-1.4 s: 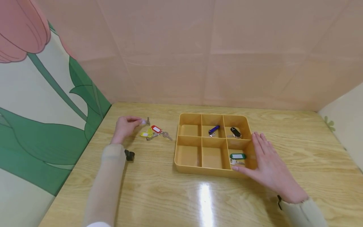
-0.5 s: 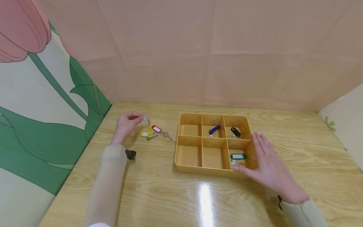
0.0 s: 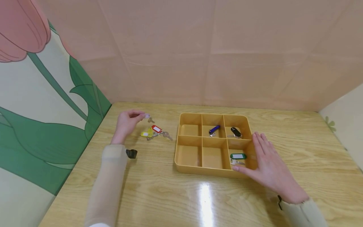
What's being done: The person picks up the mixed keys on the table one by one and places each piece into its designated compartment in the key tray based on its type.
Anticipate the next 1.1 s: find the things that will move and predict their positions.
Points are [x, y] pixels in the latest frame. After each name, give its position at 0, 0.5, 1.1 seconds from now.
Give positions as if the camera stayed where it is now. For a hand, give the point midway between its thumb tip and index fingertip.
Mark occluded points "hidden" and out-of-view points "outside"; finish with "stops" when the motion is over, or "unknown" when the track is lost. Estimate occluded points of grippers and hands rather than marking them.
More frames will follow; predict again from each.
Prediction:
key with lilac tag: [148, 117] [151, 115] [156, 114]
left hand: [151, 114] [154, 112] [160, 111]

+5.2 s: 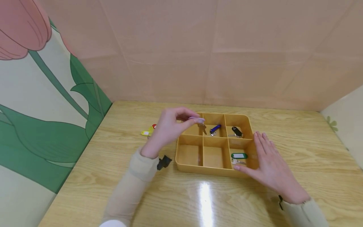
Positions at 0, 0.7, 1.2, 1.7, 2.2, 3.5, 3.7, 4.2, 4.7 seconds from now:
key with lilac tag: [201, 122] [207, 128] [210, 133] [213, 140] [215, 145] [212, 151] stops
left hand: [206, 120] [212, 125] [215, 130] [220, 138] [221, 142] [221, 134] [219, 133] [212, 127] [202, 123]

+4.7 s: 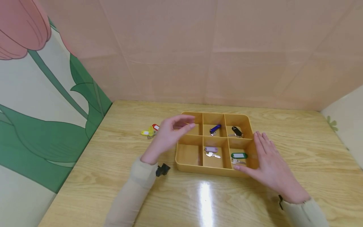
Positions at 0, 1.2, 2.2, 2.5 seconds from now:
left hand: [201, 122] [175, 118] [165, 120] [163, 119]

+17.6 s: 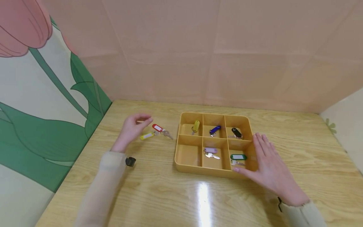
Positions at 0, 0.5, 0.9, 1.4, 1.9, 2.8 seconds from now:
left hand: [158, 118] [156, 124] [155, 128] [154, 133] [154, 137] [154, 133]

